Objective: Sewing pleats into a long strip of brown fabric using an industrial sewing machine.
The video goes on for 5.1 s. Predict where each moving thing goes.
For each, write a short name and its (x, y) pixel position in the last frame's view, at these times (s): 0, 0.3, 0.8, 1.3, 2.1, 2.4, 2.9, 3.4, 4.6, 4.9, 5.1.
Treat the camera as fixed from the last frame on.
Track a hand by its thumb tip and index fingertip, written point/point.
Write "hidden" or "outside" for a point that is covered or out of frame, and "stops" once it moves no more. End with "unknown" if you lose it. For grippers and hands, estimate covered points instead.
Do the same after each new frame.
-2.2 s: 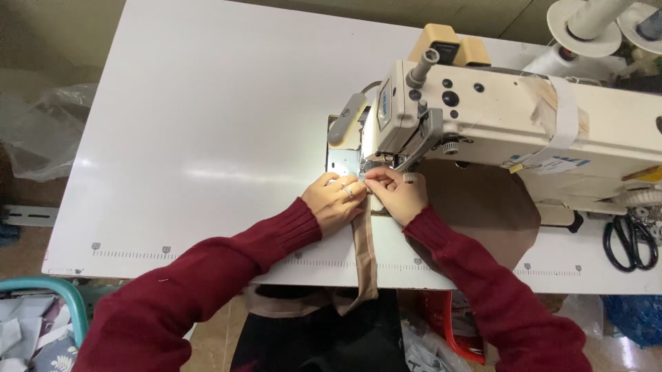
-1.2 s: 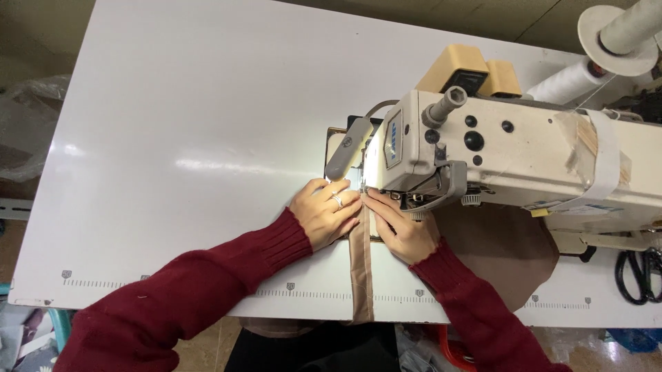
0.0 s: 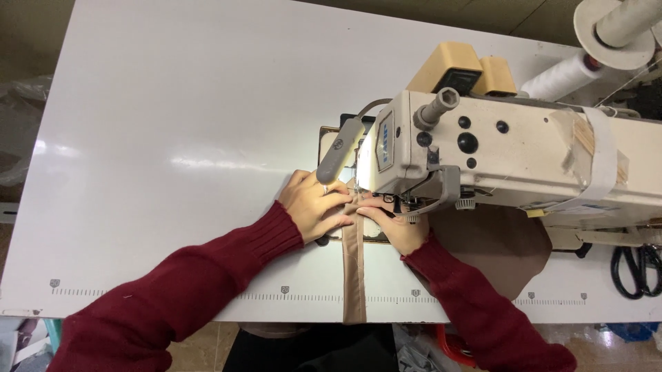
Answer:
long brown fabric strip: (354, 267) (350, 263) (349, 260) (354, 258) (350, 257) (352, 254) (353, 252) (352, 253) (348, 246) stops
left hand: (353, 221)/(348, 202) (351, 200)/(350, 200) (342, 213)/(346, 211) (354, 229)/(352, 200) (344, 209)/(343, 209) (346, 207)/(351, 199) (353, 222)/(347, 199) (351, 208)/(348, 213) (353, 201)/(347, 206) (341, 221)/(341, 220) (343, 214)/(343, 210)
right hand: (361, 209)/(359, 205) (359, 209)/(357, 207) (355, 220)/(353, 206) (363, 215)/(357, 199) (358, 218)/(354, 209) (354, 218)/(356, 198) (361, 209)/(357, 207) (361, 215)/(358, 212) (363, 214)/(362, 213) (357, 223)/(356, 219) (356, 217)/(357, 204)

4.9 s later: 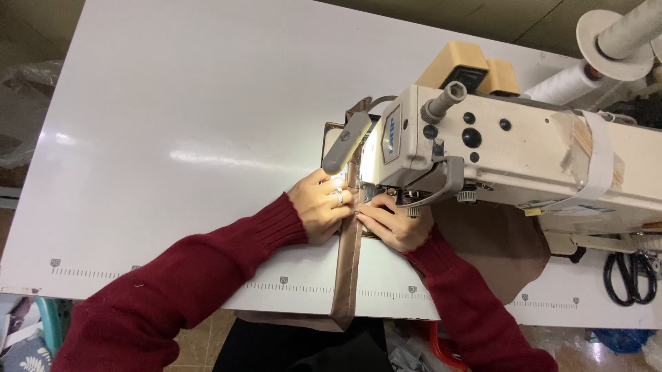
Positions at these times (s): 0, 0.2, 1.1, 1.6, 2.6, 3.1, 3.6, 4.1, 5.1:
long brown fabric strip: (350, 240) (347, 237) (349, 231) (342, 230) (349, 228) (346, 232) (355, 226) (358, 223) (351, 216)
left hand: (343, 214)/(344, 213) (346, 207)/(346, 203) (352, 218)/(349, 194) (356, 189)/(348, 190) (348, 208)/(347, 208) (359, 214)/(343, 212) (380, 362)/(365, 365) (356, 232)/(354, 196) (345, 201)/(349, 199)
right hand: (360, 216)/(359, 212) (359, 211)/(360, 198) (366, 202)/(366, 201) (368, 201)/(371, 202) (360, 220)/(355, 213) (371, 203)/(363, 191) (378, 195)/(375, 198) (363, 209)/(362, 199) (362, 210)/(360, 195)

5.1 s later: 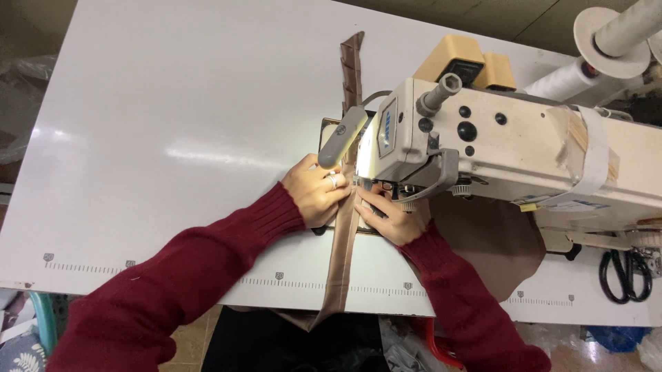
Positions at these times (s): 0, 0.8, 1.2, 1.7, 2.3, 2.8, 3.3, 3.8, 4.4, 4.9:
left hand: (340, 197)/(345, 194) (350, 194)/(347, 188) (337, 207)/(344, 204) (343, 213)/(344, 192) (414, 371)/(415, 363) (347, 218)/(345, 187) (348, 182)/(348, 183) (347, 202)/(350, 187) (349, 197)/(346, 188) (346, 202)/(342, 203)
right hand: (357, 206)/(356, 191) (364, 194)/(365, 191) (357, 207)/(354, 206) (362, 200)/(360, 186) (369, 199)/(367, 192) (354, 202)/(355, 193) (363, 190)/(361, 190) (356, 202)/(356, 185) (362, 192)/(361, 193) (356, 212)/(354, 200)

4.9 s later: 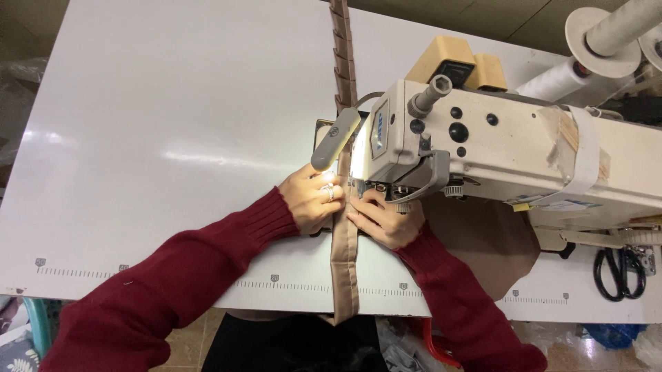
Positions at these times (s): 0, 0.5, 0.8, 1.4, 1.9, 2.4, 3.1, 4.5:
left hand: (340, 205)/(336, 205) (341, 222)/(339, 194) (343, 196)/(337, 190) (330, 209)/(337, 207) (363, 305)/(348, 305) (331, 258)/(342, 240) (344, 186)/(337, 185) (342, 185)/(337, 189)
right hand: (350, 214)/(349, 203) (351, 210)/(350, 198) (356, 194)/(355, 193) (351, 211)/(350, 202) (362, 200)/(361, 190) (350, 208)/(352, 191) (354, 196)/(353, 195) (349, 195)/(356, 198)

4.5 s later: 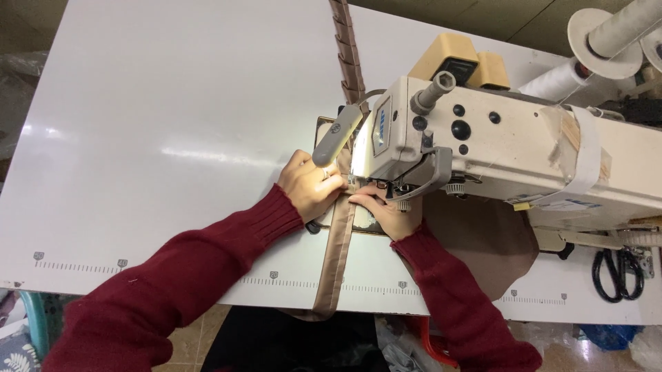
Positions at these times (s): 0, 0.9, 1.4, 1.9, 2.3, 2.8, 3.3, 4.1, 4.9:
left hand: (343, 184)/(338, 187) (337, 220)/(340, 186) (339, 208)/(339, 189) (344, 262)/(329, 248) (429, 369)/(436, 368) (343, 230)/(339, 197) (343, 190)/(338, 184) (347, 216)/(345, 185) (346, 189)/(344, 197)
right hand: (350, 193)/(356, 196) (349, 207)/(350, 193) (352, 198)/(351, 189) (348, 210)/(350, 192) (356, 210)/(357, 195) (353, 209)/(354, 190) (358, 191)/(354, 189) (353, 207)/(353, 190) (356, 200)/(355, 198)

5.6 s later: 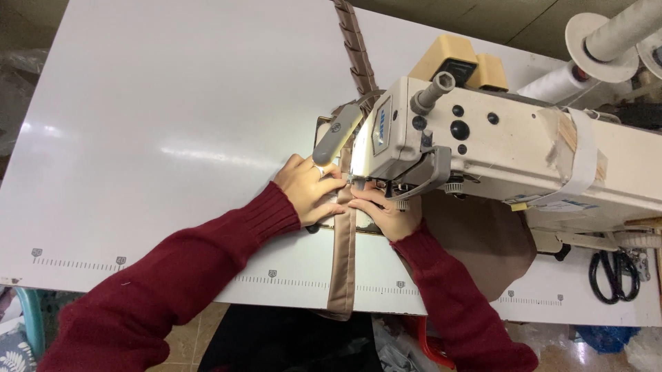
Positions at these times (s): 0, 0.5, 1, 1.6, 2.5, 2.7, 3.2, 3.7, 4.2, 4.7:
long brown fabric strip: (345, 202) (343, 203) (343, 202) (346, 197) (343, 197) (345, 197) (345, 196) (344, 200) (344, 203) (358, 241)
left hand: (344, 210)/(342, 185) (347, 182)/(341, 186) (329, 206)/(343, 191) outside (344, 222)/(338, 186) (343, 217)/(337, 186) (341, 186)/(341, 184) (337, 189)/(342, 189) (329, 310)/(310, 302) outside
right hand: (354, 200)/(353, 190) (356, 191)/(358, 190) (352, 196)/(351, 187) (363, 190)/(360, 184) (350, 203)/(349, 185) (352, 201)/(350, 187) (356, 187)/(353, 185) (354, 201)/(352, 185) (363, 202)/(367, 210) (361, 349)/(348, 338)

